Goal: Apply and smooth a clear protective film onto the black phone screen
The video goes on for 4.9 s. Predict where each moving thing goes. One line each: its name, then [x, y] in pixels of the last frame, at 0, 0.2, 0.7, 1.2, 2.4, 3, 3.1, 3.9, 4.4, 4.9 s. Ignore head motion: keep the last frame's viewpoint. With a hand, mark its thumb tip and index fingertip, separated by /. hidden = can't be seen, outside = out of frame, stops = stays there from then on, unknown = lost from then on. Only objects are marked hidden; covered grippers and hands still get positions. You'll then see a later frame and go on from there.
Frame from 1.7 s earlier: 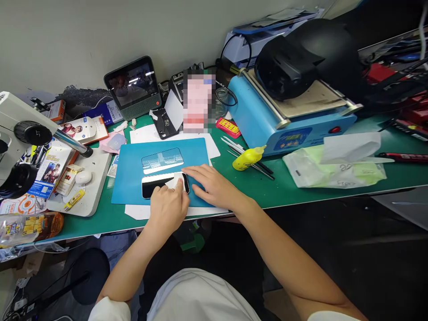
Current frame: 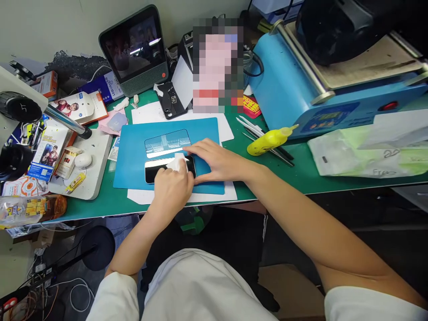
small white wiping cloth: [176, 161] [183, 160] [146, 164] [140, 169] [174, 178] [171, 179] [169, 180] [178, 192] [175, 191] [189, 192]
left hand: [186, 173]/[180, 163] [194, 169]/[189, 163] [149, 174]/[150, 165] [144, 179]/[145, 169] [186, 192]/[179, 179] [178, 190]/[177, 179] [176, 190]/[177, 180] [173, 178]/[175, 181] [168, 177]/[172, 180] [180, 176]/[183, 179]

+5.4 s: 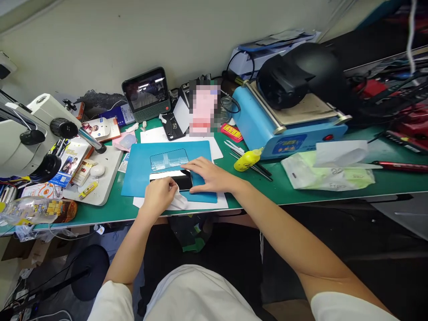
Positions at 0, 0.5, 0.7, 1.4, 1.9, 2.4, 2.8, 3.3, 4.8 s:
small white wiping cloth: [178, 201] [193, 196] [189, 199] [176, 183] [152, 183] [149, 185] [153, 181] [155, 178] [175, 185]
left hand: [173, 186]/[175, 190] [186, 182]/[188, 185] [184, 182]/[186, 186] [170, 169]/[172, 172] [153, 172]/[153, 176] [151, 174]/[151, 177] [153, 186]/[157, 182] [158, 198]/[156, 177] [185, 209]/[184, 184]

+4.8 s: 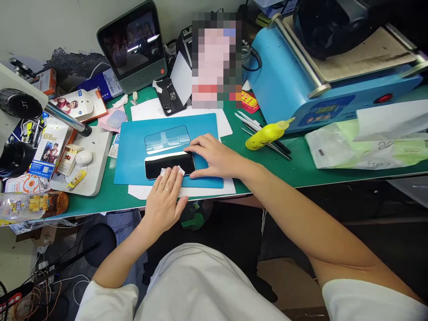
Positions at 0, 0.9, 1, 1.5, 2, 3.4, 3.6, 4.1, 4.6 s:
small white wiping cloth: [173, 170] [166, 169] [168, 170] [168, 170] [167, 169] [150, 157] [149, 160] [148, 173] [182, 167]
left hand: [184, 196]/[183, 169] [185, 197]/[177, 171] [189, 198]/[180, 171] [188, 199]/[179, 172] [183, 197]/[178, 171] [162, 180]/[154, 156] [160, 185]/[154, 160] [161, 199]/[154, 173] [197, 194]/[192, 169]

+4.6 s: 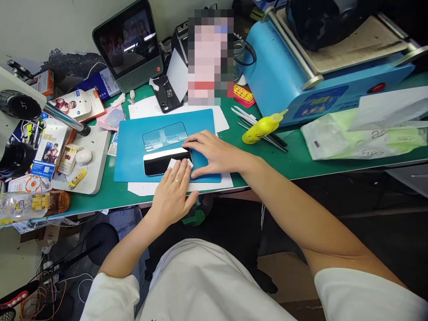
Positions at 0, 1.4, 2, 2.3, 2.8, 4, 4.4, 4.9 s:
small white wiping cloth: [180, 163] [146, 153] [144, 164] [144, 169] [173, 167] [176, 147] [175, 160] [170, 149]
left hand: [195, 190]/[189, 165] [162, 170]/[153, 151] [155, 184]/[149, 165] [157, 192]/[151, 168] [194, 194]/[186, 168] [209, 170]/[187, 146] [205, 186]/[185, 160] [198, 171]/[182, 149]
right hand: [188, 178]/[179, 148] [188, 173]/[179, 147] [188, 173]/[179, 148] [188, 173]/[179, 148] [188, 173]/[178, 148] [188, 170]/[179, 138] stops

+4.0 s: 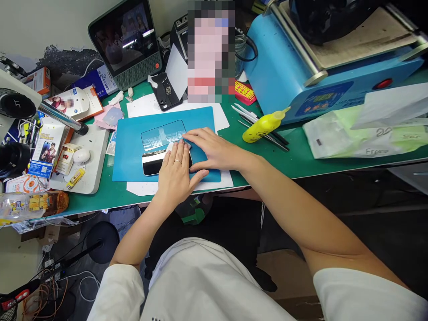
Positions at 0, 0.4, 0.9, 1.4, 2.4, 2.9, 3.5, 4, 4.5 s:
small white wiping cloth: [175, 145] [174, 159] [169, 148] [173, 155] [174, 150] [171, 154] [165, 155] [160, 153] [158, 155]
left hand: [208, 169]/[186, 145] [204, 186]/[184, 159] [198, 170]/[181, 148] [182, 179]/[177, 152] [197, 185]/[179, 155] [194, 185]/[176, 159] [185, 185]/[171, 159] [180, 183]/[166, 157] [175, 183]/[164, 157]

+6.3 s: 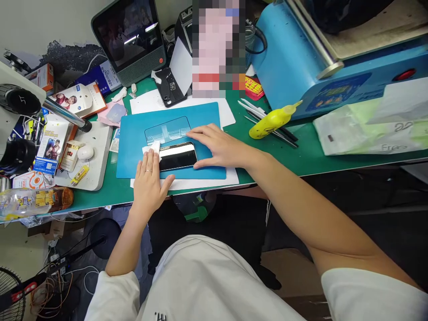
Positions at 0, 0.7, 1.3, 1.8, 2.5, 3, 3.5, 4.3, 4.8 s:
small white wiping cloth: [152, 148] [152, 164] [151, 155] [151, 149] [157, 157] [163, 145] [167, 159] [170, 143] [173, 158]
left hand: [172, 174]/[157, 152] [172, 191]/[158, 166] [169, 180]/[156, 158] [171, 175]/[157, 153] [178, 185]/[164, 159] [184, 174]/[168, 149] [188, 191]/[172, 162] [197, 171]/[176, 147] [202, 191]/[178, 164]

